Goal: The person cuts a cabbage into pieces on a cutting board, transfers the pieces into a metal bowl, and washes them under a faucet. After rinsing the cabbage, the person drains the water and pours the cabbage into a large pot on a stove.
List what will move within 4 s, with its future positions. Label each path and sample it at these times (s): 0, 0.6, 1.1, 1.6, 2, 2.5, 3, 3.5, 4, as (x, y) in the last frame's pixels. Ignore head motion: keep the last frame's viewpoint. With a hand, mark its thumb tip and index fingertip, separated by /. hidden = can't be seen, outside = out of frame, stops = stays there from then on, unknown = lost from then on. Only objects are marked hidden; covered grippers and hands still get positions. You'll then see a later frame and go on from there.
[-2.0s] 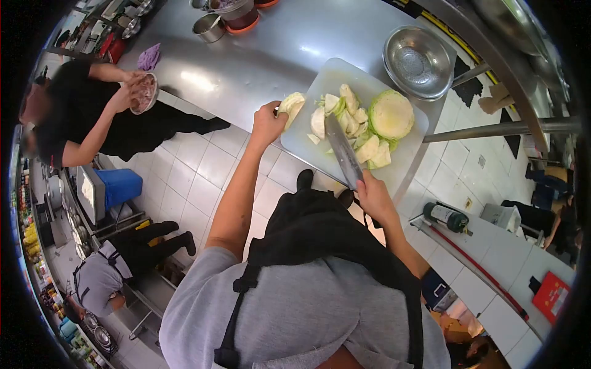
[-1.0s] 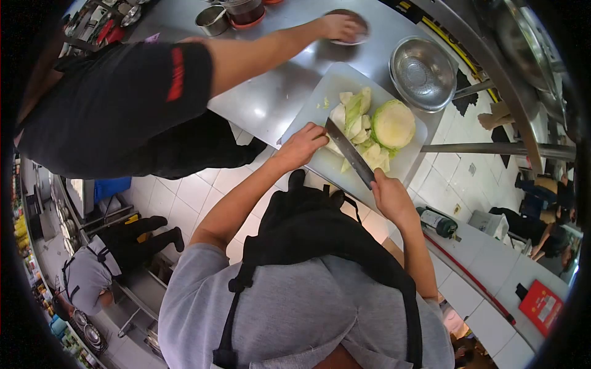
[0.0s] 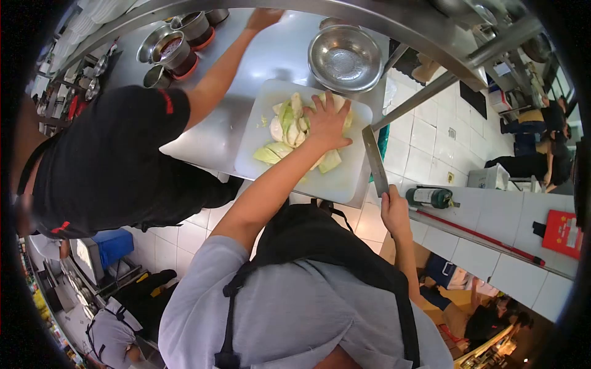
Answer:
steel cleaver: (376, 164) (368, 133) (377, 129) (454, 147) hidden hidden hidden hidden hidden
half head of cabbage: (336, 114) (310, 112) (354, 169) (469, 153) (496, 131) (515, 147) (524, 110) (539, 84) (546, 79)
left hand: (346, 141)/(348, 101) (310, 107)/(290, 81) (348, 167)/(335, 142) (477, 151)/(460, 128) (502, 130)/(498, 111) (512, 107)/(510, 109) (465, 84)/(460, 83) (489, 67)/(486, 66) (503, 72)/(501, 73)
right hand: (385, 194)/(387, 191) (359, 160)/(356, 145) (341, 156)/(338, 145) (474, 158)/(462, 147) (493, 134)/(482, 128) (520, 152)/(515, 147) (528, 113)/(523, 110) (543, 88)/(540, 85) (550, 83)/(549, 80)

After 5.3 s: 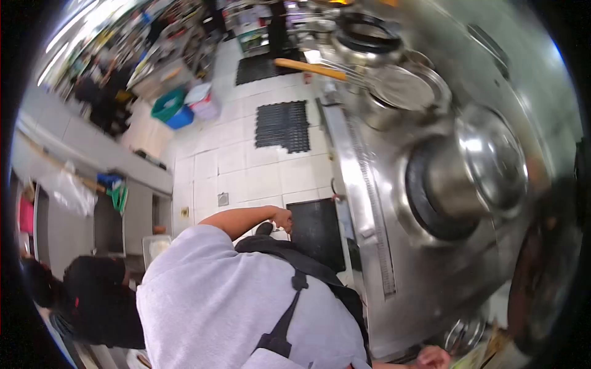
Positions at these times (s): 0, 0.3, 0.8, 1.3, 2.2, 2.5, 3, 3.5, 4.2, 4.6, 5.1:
long metal ladle with wooden handle: hidden hidden hidden hidden hidden hidden (462, 334) (422, 305) (394, 275) stops
deep steel bowl with wide rim: (464, 336) (464, 336) (464, 336) (464, 336) (464, 336) (464, 336) (464, 336) (464, 336) (464, 336) (467, 334) (469, 354)
left hand: (288, 235)/(288, 228) (240, 220)/(240, 218) (195, 222)/(195, 224) unknown
right hand: outside/(443, 352) (335, 228)/(340, 219) (211, 123)/(213, 118) unknown

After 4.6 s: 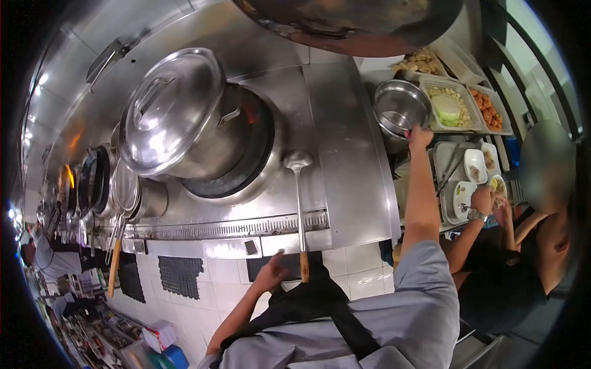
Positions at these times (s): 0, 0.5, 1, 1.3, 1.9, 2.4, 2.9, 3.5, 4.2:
deep steel bowl with wide rim: (402, 109) (424, 121) (196, 329) (150, 356) outside outside outside outside outside
left hand: (285, 273)/(279, 252) (262, 332)/(262, 329) unknown
right hand: (414, 124)/(416, 124) (420, 163)/(429, 161) unknown

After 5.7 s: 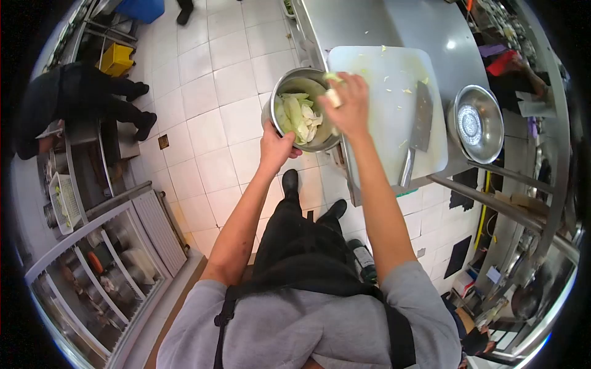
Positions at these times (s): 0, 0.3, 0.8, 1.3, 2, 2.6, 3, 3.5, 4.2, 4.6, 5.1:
steel cleaver: (418, 129) (418, 129) (418, 129) (418, 129) (418, 129) (418, 129) (427, 119) (404, 221) (374, 258) (384, 257) (378, 241)
cut cabbage pieces: (301, 115) (296, 124) (289, 146) (292, 159) (291, 164) (320, 52) outside outside stops
deep steel bowl with wide rim: (305, 110) (303, 118) (296, 149) (301, 161) (298, 165) (291, 32) outside outside stops
left hand: (291, 134)/(282, 126) (290, 142)/(281, 133) (274, 176)/(265, 158) (278, 187)/(273, 170) (274, 193)/(267, 176) (247, 65)/(257, 65) outside (406, 101)/(419, 79) (372, 105)/(373, 73) (398, 206)/(419, 187) (431, 181)/(438, 174)
right hand: (323, 100)/(333, 82) (312, 124)/(310, 113) (272, 156)/(271, 152) (269, 176)/(269, 172) (288, 190)/(278, 170) (421, 204)/(431, 194) (407, 160)/(422, 148) (366, 245)/(375, 239) (340, 274)/(349, 269) (353, 273)/(360, 267) (341, 262)/(353, 257)

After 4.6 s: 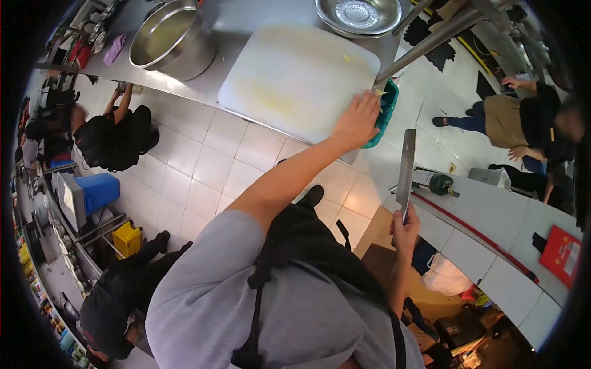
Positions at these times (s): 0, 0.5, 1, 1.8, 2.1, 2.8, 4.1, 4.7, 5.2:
steel cleaver: (406, 175) (391, 170) (323, 73) (306, 70) (306, 70) (306, 70) hidden hidden hidden
cut cabbage pieces: (180, 38) (180, 38) (180, 38) (219, 87) (441, 153) (492, 149) (533, 124) (547, 140) (551, 150)
deep steel bowl with wide rim: (172, 41) (172, 41) (172, 41) (184, 99) (424, 148) (496, 156) (531, 130) (544, 143) (547, 153)
left hand: (377, 129)/(374, 99) (373, 86)/(373, 75) (206, 84)/(207, 79) (144, 139)/(143, 120) (398, 166)/(392, 144) (491, 146)/(489, 132) (531, 118)/(528, 114) (546, 133)/(545, 133) (550, 144)/(548, 144)
right hand: (398, 211)/(400, 200) (381, 212)/(387, 198) (336, 115)/(338, 97) (429, 173)/(430, 169) (501, 189)/(504, 179) (492, 160)/(493, 150) (529, 120)/(527, 117) (544, 133)/(542, 132) (549, 147)/(548, 145)

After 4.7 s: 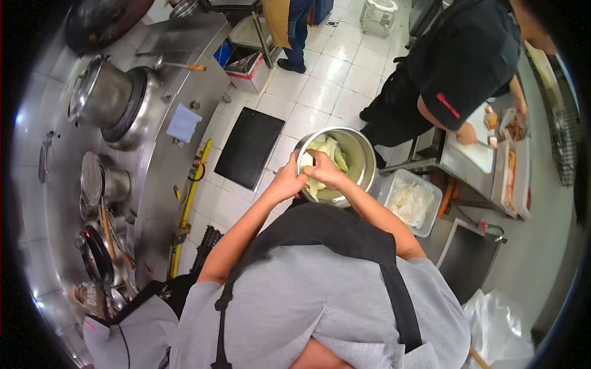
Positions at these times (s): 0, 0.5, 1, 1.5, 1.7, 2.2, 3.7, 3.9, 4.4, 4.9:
cut cabbage pieces: (326, 162) (334, 50) (366, 3) outside outside outside (493, 16) stops
deep steel bowl with wide rim: (335, 165) (343, 70) (369, 24) outside outside outside (484, 28) stops
small steel pot: hidden hidden (461, 50) (461, 50) (461, 50) hidden (480, 43) (490, 54) (480, 58) (481, 54)
left hand: (304, 176)/(300, 151) (316, 69)/(313, 60) (350, 11)/(353, 10) outside outside outside (501, 65)/(506, 70) (500, 66)/(505, 71) (487, 63)/(488, 65) (483, 49)/(477, 50)
right hand: (305, 171)/(299, 158) (326, 71)/(316, 64) (353, 16)/(352, 18) outside outside outside (492, 48)/(489, 50) (487, 46)/(489, 49) (479, 46)/(481, 50) (482, 46)/(482, 49)

